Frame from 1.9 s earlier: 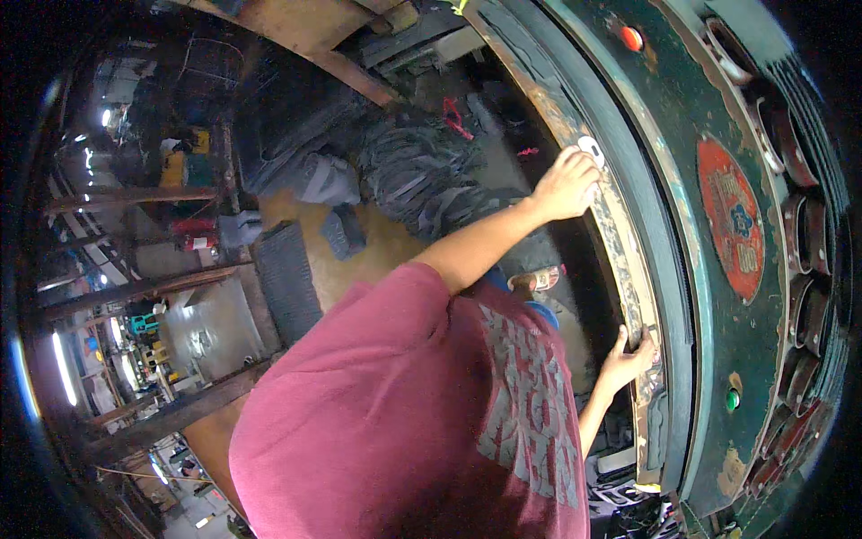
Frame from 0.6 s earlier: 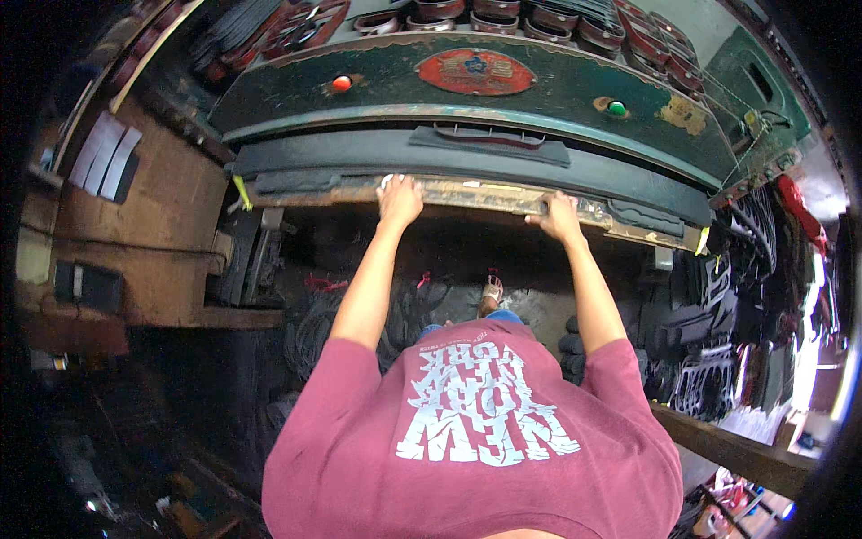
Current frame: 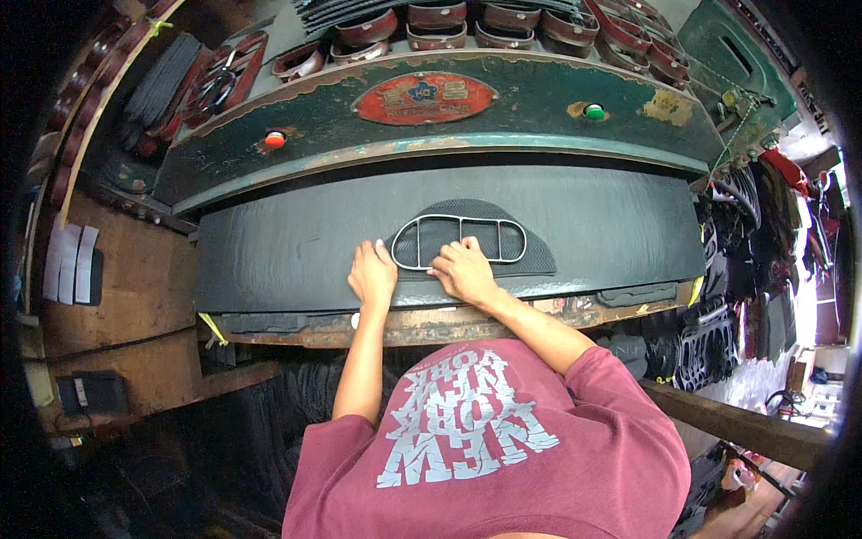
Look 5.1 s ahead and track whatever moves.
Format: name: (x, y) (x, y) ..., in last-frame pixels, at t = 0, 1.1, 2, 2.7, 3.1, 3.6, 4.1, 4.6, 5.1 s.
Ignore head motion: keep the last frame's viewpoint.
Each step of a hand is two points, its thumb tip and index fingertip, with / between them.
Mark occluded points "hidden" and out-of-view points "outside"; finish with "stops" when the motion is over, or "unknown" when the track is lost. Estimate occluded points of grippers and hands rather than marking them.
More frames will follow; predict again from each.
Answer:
sole-shaped metal cutting die: (459, 243) (528, 194) (566, 242) (572, 279) (618, 255) (587, 249) stops
dark semicircular rubber sheets: (474, 240) (328, 431) hidden hidden hidden hidden hidden hidden hidden
gray rubber sole cutouts: hidden (522, 190) (558, 239) (466, 297) (433, 300) (616, 26) stops
left hand: (377, 243)/(371, 251) (321, 427)/(326, 433) (319, 337)/(318, 327) (433, 315)/(432, 306) (418, 295)/(422, 280) (610, 32)/(612, 38) (525, 1)/outside (514, 2)/outside outside
right hand: (431, 274)/(437, 269) (521, 215)/(525, 209) (583, 255)/(570, 247) (570, 288)/(576, 286) (609, 263)/(610, 268) (555, 270)/(565, 265) stops

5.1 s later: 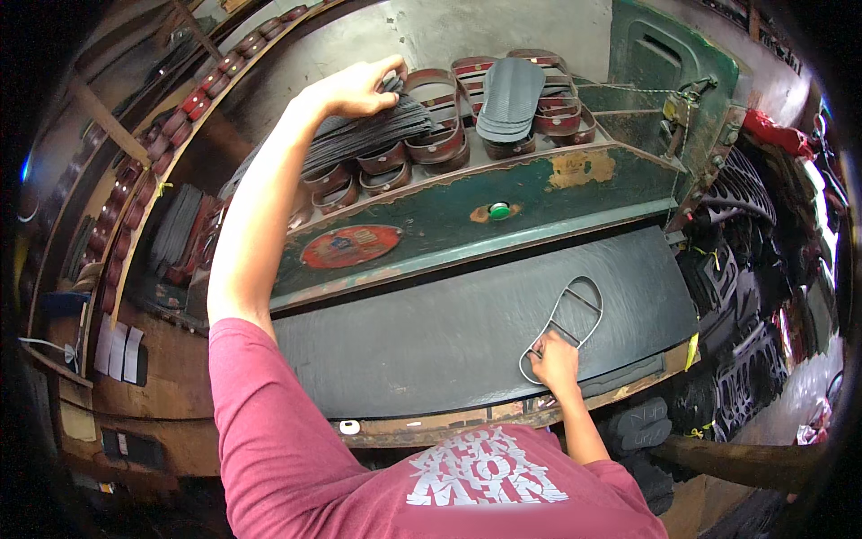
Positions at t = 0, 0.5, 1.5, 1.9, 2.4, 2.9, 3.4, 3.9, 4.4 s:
dark semicircular rubber sheets: (330, 115) (161, 177) (395, 375) (392, 374) (398, 373) (380, 355) (395, 369) (397, 373) (413, 374)
left hand: (393, 94)/(401, 71) (62, 219)/(51, 196) (322, 385)/(313, 377) (441, 415)/(444, 384) (369, 366)/(364, 354) (294, 370)/(287, 353) (330, 385)/(327, 367) (343, 384)/(331, 372) (355, 388)/(346, 379)
right hand: (531, 357)/(539, 350) (535, 355)/(543, 348) (511, 385)/(518, 373) (466, 429)/(470, 407) (482, 413)/(487, 398) (455, 393)/(467, 383) (476, 372)/(484, 364) (434, 383)/(446, 359) (461, 380)/(463, 365)

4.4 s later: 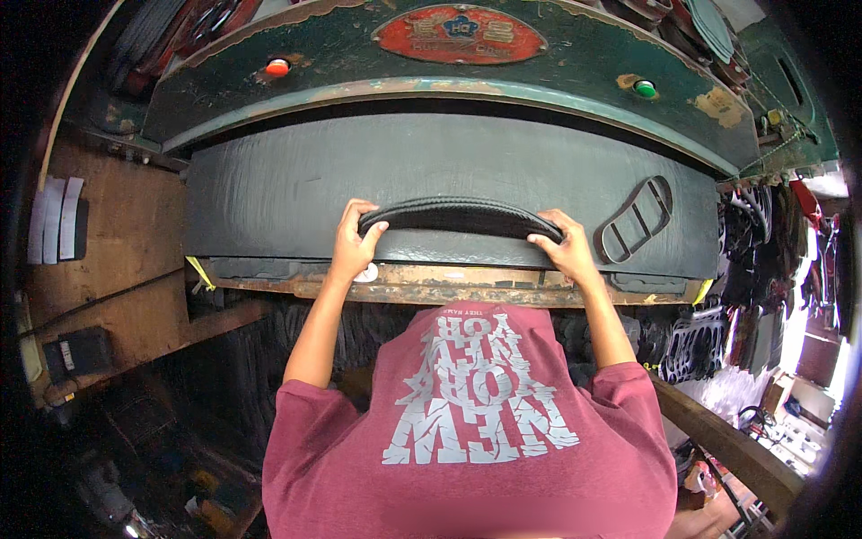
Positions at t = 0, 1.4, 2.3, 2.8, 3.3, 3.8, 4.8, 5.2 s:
sole-shaped metal cutting die: (634, 220) (634, 220) (553, 173) (470, 195) (469, 203) stops
dark semicircular rubber sheets: (461, 216) (472, 199) (469, 196) (469, 196) (470, 197) (471, 199) (467, 208) (467, 208)
left hand: (385, 222)/(373, 209) (388, 236)/(380, 201) (369, 201)/(377, 188) (396, 204)/(393, 193) (397, 236)/(390, 197) (397, 240)/(393, 205) (232, 101)/(198, 83) (217, 172)/(186, 149)
right hand: (531, 238)/(535, 220) (569, 229)/(597, 205) (585, 231)/(590, 225) (510, 231)/(500, 223) (530, 238)/(542, 195) (533, 240)/(543, 198) (663, 113)/(715, 109) (677, 183)/(726, 177)

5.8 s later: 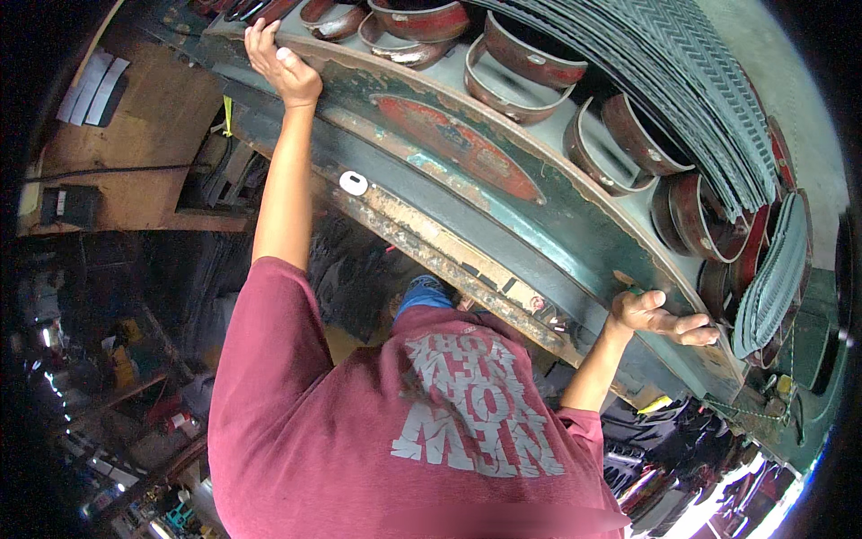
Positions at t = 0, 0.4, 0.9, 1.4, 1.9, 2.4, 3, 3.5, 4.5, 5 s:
sole-shaped metal cutting die: (483, 179) (483, 179) (483, 179) (483, 179) (483, 179) (483, 179) (483, 179) (486, 184) (566, 231) (574, 241)
long gray sliding cutting board: (444, 220) (444, 220) (444, 220) (451, 221) (451, 214) (479, 203) (473, 194) (467, 178) stops
dark semicircular rubber sheets: (479, 186) (479, 186) (479, 186) (479, 186) (479, 186) (479, 186) (479, 186) (498, 185) (225, 275) (295, 291)
gray rubber sole cutouts: hidden hidden hidden hidden hidden hidden hidden hidden (573, 217) (584, 233)
left hand: (288, 47)/(278, 19) (294, 46)/(285, 22) (310, 148)/(304, 138) (377, 209)/(377, 192) (380, 198)/(377, 191) (384, 184)/(380, 177) (383, 197)/(377, 188) (417, 131)/(405, 134) (230, 247)/(220, 263) (265, 297)/(265, 302)

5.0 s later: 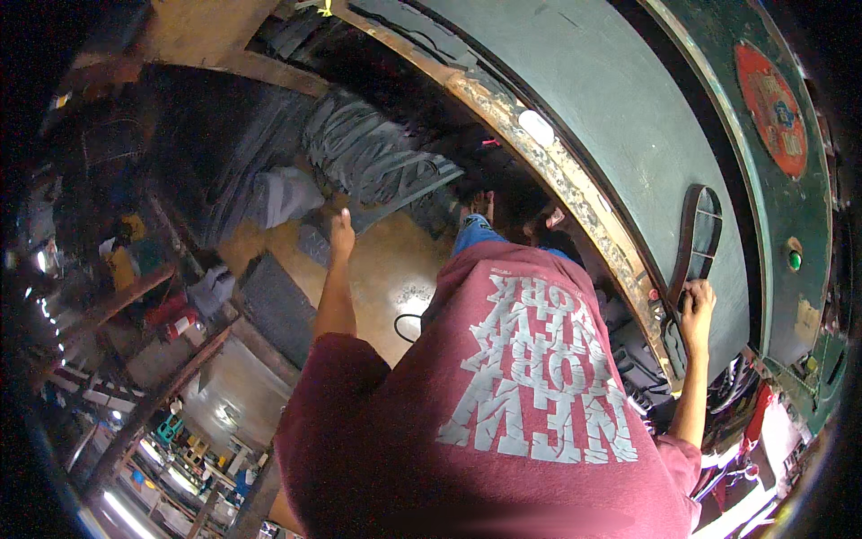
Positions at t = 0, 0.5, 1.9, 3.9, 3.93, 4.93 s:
sole-shaped metal cutting die: (696, 247) (697, 249) (710, 355) (704, 302) stops
gray rubber sole cutouts: (703, 240) hidden (808, 324) hidden hidden hidden
left hand: (346, 211)/(342, 214) (375, 147)/(367, 136) (831, 318)/(820, 272) unknown
right hand: (688, 296)/(688, 288) (688, 289)/(691, 285) (709, 355)/(705, 366) (695, 286)/(698, 290) stops

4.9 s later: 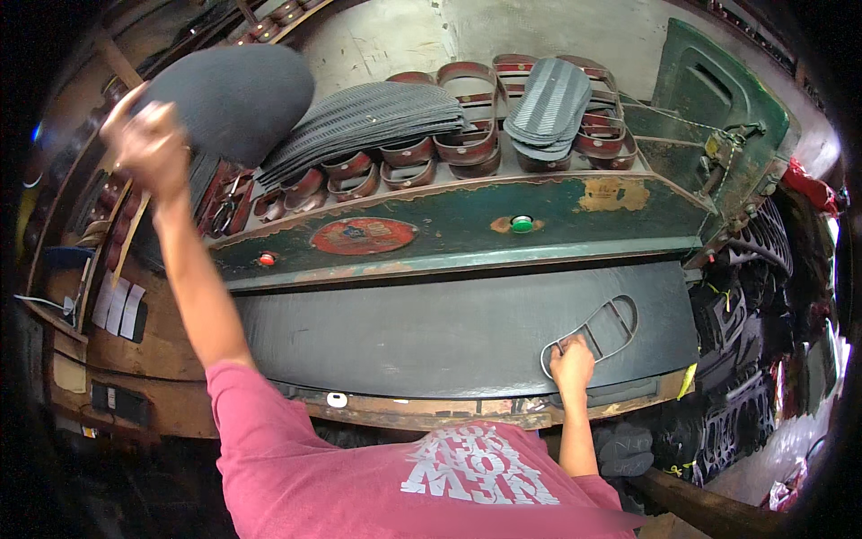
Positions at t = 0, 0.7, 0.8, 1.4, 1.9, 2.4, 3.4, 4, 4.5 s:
dark semicircular rubber sheets: (226, 102) (313, 370) (345, 365) (419, 374) (416, 375) (391, 372) (377, 359) (421, 359) (429, 344)
left hand: (156, 110)/(143, 94) (240, 375)/(232, 356) (244, 361)/(235, 343) (346, 374)/(340, 364) (343, 369)/(335, 358) (278, 385)/(269, 371) (374, 358)/(375, 354) (366, 373)/(365, 359) (384, 357)/(372, 349)
right hand: (556, 349)/(563, 346) (545, 364)/(569, 344) (540, 369)/(562, 347) (491, 430)/(502, 416) (495, 429)/(502, 417) (494, 395)/(500, 393) (423, 371)/(420, 344) (473, 357)/(474, 342) (482, 342)/(496, 332)

